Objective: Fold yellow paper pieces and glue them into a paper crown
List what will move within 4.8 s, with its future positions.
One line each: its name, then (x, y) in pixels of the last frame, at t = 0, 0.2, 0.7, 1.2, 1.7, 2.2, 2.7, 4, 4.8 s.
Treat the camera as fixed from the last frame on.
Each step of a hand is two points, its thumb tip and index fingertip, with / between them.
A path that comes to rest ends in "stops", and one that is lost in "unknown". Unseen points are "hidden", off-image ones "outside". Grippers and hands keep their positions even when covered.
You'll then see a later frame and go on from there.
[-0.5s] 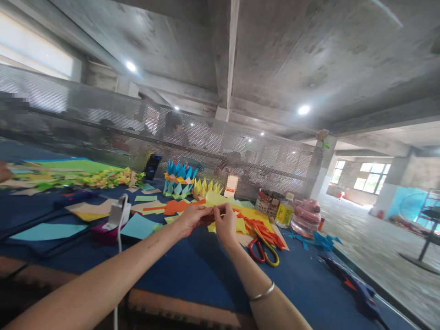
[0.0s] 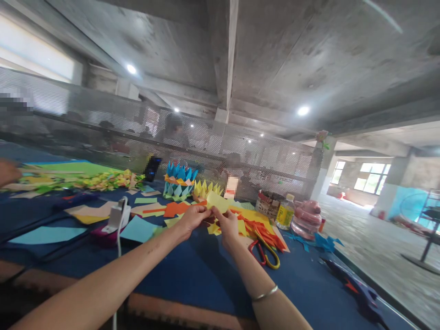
small folded yellow paper piece: (216, 203) (217, 203) (218, 203) (215, 203) (214, 203) (218, 202) (215, 201) (208, 208) (210, 204)
left hand: (218, 210)/(213, 215) (219, 212)/(213, 218) (220, 217)/(211, 221) (215, 206)/(210, 212) (210, 201)/(208, 206) (218, 210)/(215, 216) (215, 213)/(209, 215) (204, 201)/(205, 200) (213, 205)/(208, 207)
right hand: (214, 207)/(216, 209) (215, 206)/(215, 211) (216, 206)/(214, 210) (212, 207)/(211, 210) (211, 208)/(209, 208) (217, 205)/(215, 209) (214, 207)/(215, 213) (215, 220)/(205, 209) (212, 210)/(214, 213)

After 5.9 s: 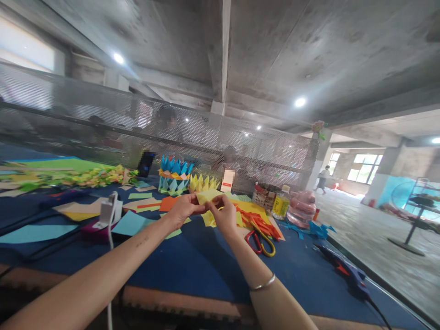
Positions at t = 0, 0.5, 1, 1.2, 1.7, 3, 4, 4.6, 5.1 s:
left hand: (210, 208)/(209, 200) (210, 208)/(208, 201) (210, 209)/(205, 197) (208, 204)/(202, 195) (200, 198)/(200, 193) (200, 198)/(201, 194) (206, 202)/(207, 197) (208, 205)/(209, 197) (208, 208)/(209, 196)
right hand: (209, 202)/(213, 203) (212, 201)/(222, 196) (210, 202)/(220, 193) (210, 201)/(221, 193) (222, 210)/(213, 189) (203, 208)/(200, 205) (207, 203)/(209, 205) (209, 203)/(212, 205) (206, 203)/(218, 195)

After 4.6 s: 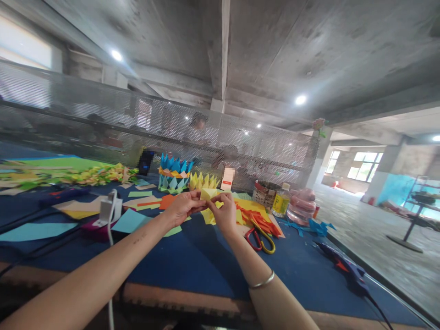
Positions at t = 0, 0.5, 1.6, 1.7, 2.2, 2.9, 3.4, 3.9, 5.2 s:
left hand: (208, 203)/(209, 195) (208, 205)/(209, 194) (209, 202)/(204, 204) (207, 201)/(203, 203) (206, 200)/(203, 199) (204, 197)/(202, 197) stops
right hand: (209, 201)/(212, 203) (207, 201)/(218, 193) (208, 201)/(216, 193) (209, 201)/(216, 193) (213, 195)/(218, 191) (213, 201)/(212, 197) (208, 204)/(207, 197) (206, 204)/(206, 197) (207, 204)/(207, 203)

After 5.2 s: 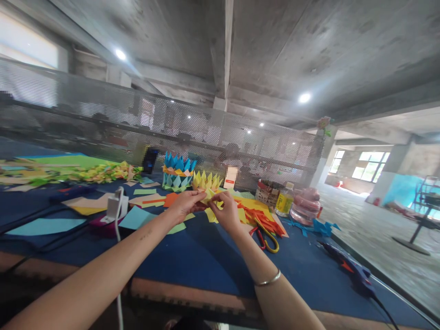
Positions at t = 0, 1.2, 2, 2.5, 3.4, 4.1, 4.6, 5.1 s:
right hand: (211, 202)/(211, 201) (212, 199)/(206, 197) (213, 203)/(204, 200) (215, 194)/(217, 194) (208, 199)/(210, 201) (218, 197)/(221, 196) (211, 202)/(211, 200) (211, 199)/(213, 198)

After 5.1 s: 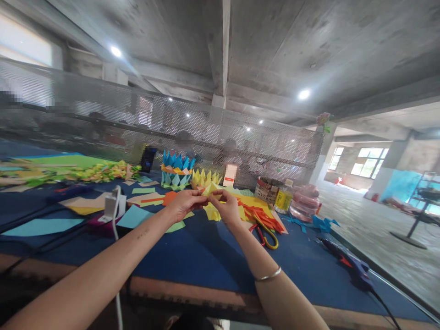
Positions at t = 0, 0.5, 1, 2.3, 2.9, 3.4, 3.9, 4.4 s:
right hand: (210, 197)/(212, 196) (213, 197)/(210, 196) (213, 199)/(209, 198) (210, 196)/(220, 194) (216, 192)/(221, 188) (215, 198)/(219, 188) (213, 199)/(213, 196) (212, 200)/(210, 194)

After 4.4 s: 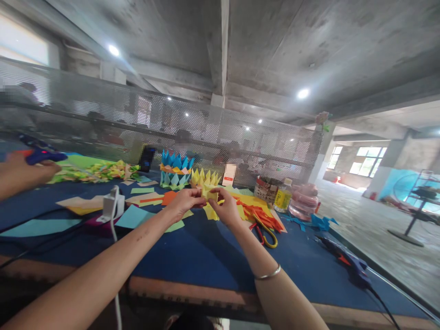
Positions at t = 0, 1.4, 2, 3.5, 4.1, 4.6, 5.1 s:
right hand: (211, 200)/(210, 193) (211, 195)/(210, 195) (210, 198)/(206, 197) (213, 200)/(207, 202) (209, 197)/(219, 187) stops

